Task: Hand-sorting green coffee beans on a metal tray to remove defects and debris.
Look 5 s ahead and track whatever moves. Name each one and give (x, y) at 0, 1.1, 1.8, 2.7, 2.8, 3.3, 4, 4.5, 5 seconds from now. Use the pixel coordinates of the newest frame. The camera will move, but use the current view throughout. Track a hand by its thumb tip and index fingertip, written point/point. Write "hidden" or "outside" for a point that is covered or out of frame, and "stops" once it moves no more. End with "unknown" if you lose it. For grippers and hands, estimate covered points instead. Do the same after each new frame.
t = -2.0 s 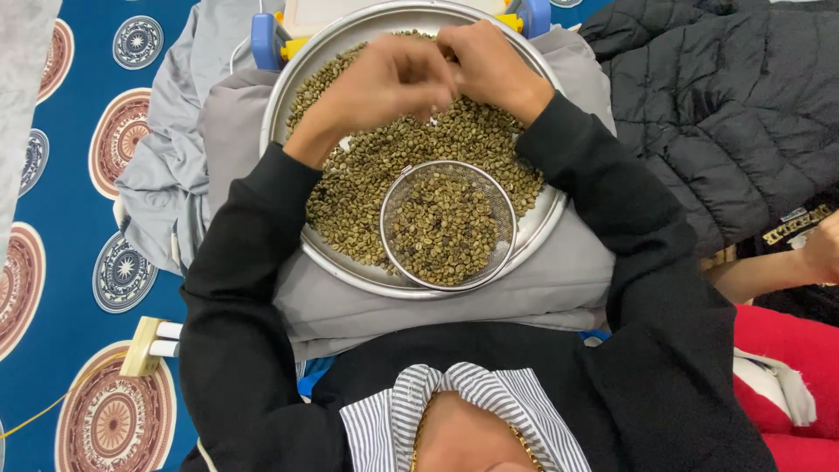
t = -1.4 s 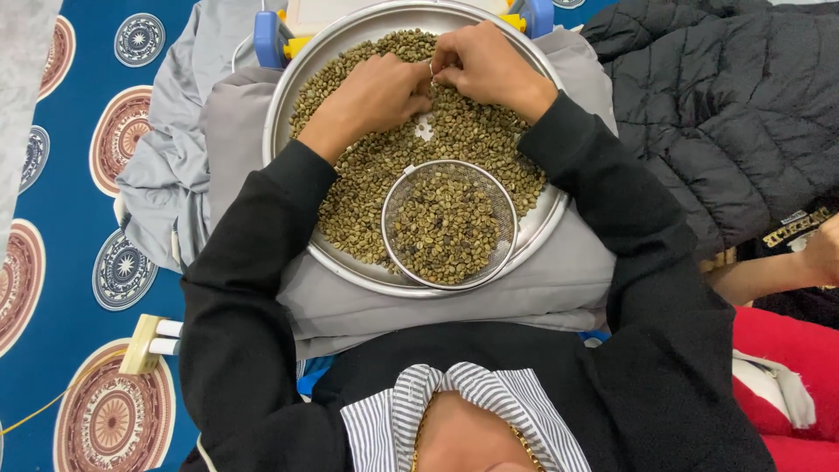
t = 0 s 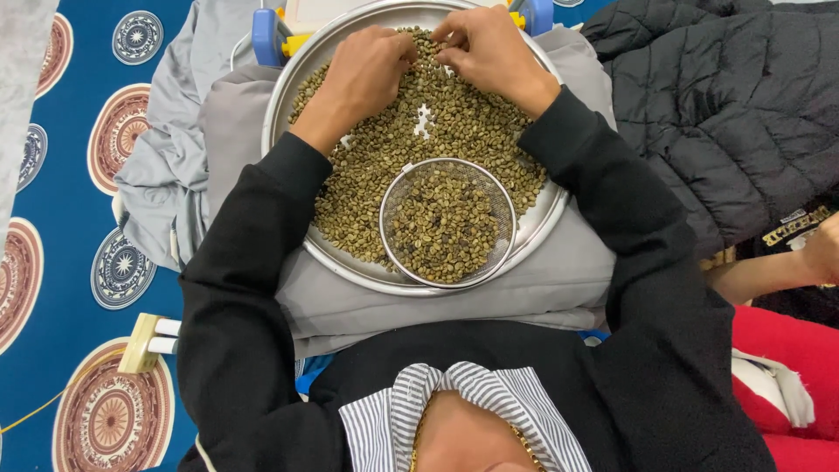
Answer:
left hand: (407, 63)/(409, 65) (416, 66)/(400, 71) (412, 50)/(408, 60) (416, 72)/(415, 70) (416, 69)/(414, 70) (438, 89)/(442, 89) (420, 88)/(411, 85) (402, 59)/(398, 60) (388, 64)/(389, 66)
right hand: (442, 55)/(437, 44) (440, 70)/(433, 57) (436, 90)/(437, 70) (434, 84)/(441, 73) (429, 93)/(437, 82) (434, 71)/(447, 68) (436, 79)/(441, 74) (439, 63)/(437, 57) (429, 75)/(421, 63)

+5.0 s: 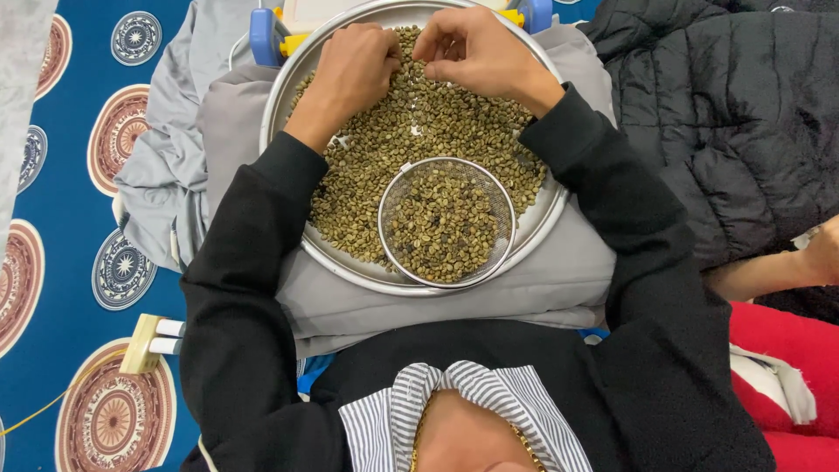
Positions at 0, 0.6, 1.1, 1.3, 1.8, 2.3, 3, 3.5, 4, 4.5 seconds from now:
green coffee bean: hidden hidden hidden hidden hidden (454, 61) (446, 154) hidden hidden hidden
left hand: (388, 62)/(389, 63) (388, 59)/(396, 59) (415, 98)/(401, 71) (404, 88)/(404, 84) (406, 70)/(408, 69) (460, 133)/(461, 108) (420, 62)/(418, 64) (455, 130)/(460, 125) (410, 154)/(403, 119) (422, 56)/(403, 64)
right hand: (429, 72)/(421, 60) (445, 69)/(427, 56) (424, 82)/(430, 63) (434, 96)/(436, 73) (486, 122)/(477, 101) (459, 55)/(462, 50) (462, 152)/(444, 150) (456, 87)/(456, 80) (443, 121)/(450, 95) (448, 57)/(458, 50)

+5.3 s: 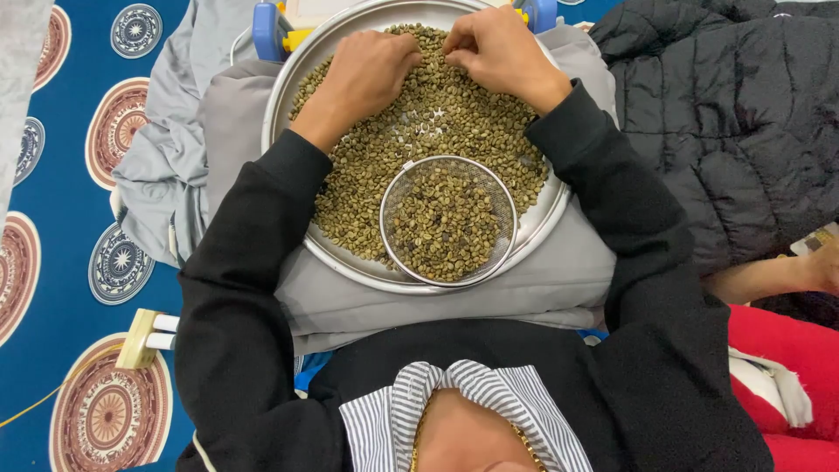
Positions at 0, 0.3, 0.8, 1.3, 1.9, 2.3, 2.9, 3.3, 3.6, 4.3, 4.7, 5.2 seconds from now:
green coffee bean: hidden hidden hidden hidden hidden (413, 55) (463, 166) hidden hidden hidden hidden hidden
left hand: (418, 50)/(404, 64) (409, 62)/(412, 64) (405, 54)/(408, 56) (413, 96)/(413, 85) (407, 61)/(417, 59) (406, 53)/(415, 51) (452, 154)/(460, 150) (429, 129)/(410, 87) (415, 65)/(404, 62) (422, 71)/(410, 65) (443, 93)/(442, 94) (423, 90)/(411, 75)
right hand: (454, 59)/(451, 53) (450, 56)/(451, 50) (447, 66)/(443, 62) (443, 98)/(443, 76) (452, 62)/(450, 55) (458, 61)/(449, 54) (454, 65)/(450, 56) (446, 114)/(439, 65) (448, 60)/(454, 54) (445, 60)/(454, 55) (446, 62)/(452, 52) (428, 107)/(427, 65)

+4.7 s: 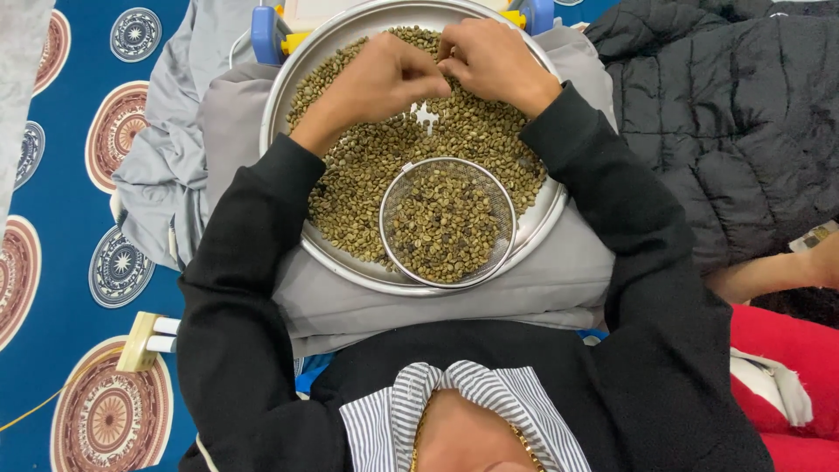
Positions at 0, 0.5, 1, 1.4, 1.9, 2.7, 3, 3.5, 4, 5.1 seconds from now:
green coffee bean: hidden hidden hidden hidden (435, 77) (460, 182) hidden hidden hidden hidden
green coffee bean: hidden hidden hidden hidden hidden hidden hidden hidden (419, 72) (468, 178)
left hand: (441, 94)/(441, 96) (421, 92)/(410, 76) (410, 69)/(399, 72) (410, 69)/(397, 72) (426, 88)/(429, 90) (447, 184)/(454, 170) (418, 127)/(394, 81) (414, 66)/(399, 68) (416, 70)/(412, 71) (454, 176)/(464, 171)
right hand: (444, 63)/(451, 54) (427, 109)/(425, 67) (441, 71)/(446, 63) (443, 73)/(446, 68) (449, 74)/(448, 69) (450, 73)/(439, 71) (432, 111)/(428, 61) (439, 63)/(447, 60) (440, 73)/(448, 67) (429, 115)/(416, 92)

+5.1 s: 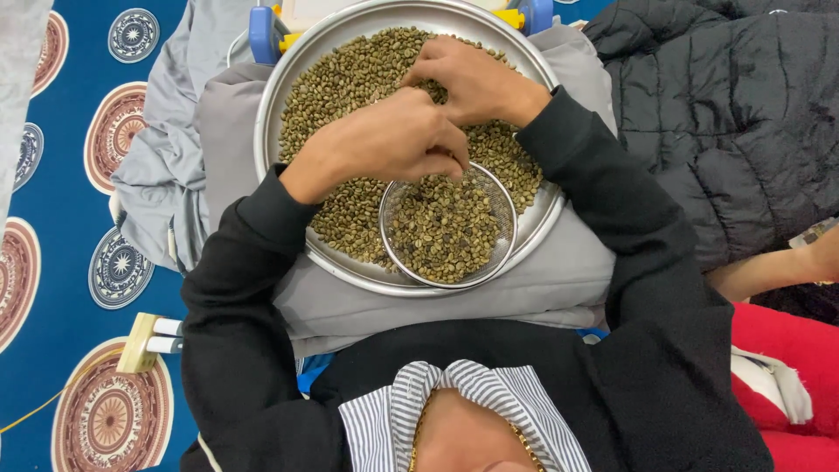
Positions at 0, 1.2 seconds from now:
left hand: (450, 172)/(460, 167) (451, 189)/(457, 185)
right hand: (425, 111)/(412, 88) (427, 82)/(435, 73)

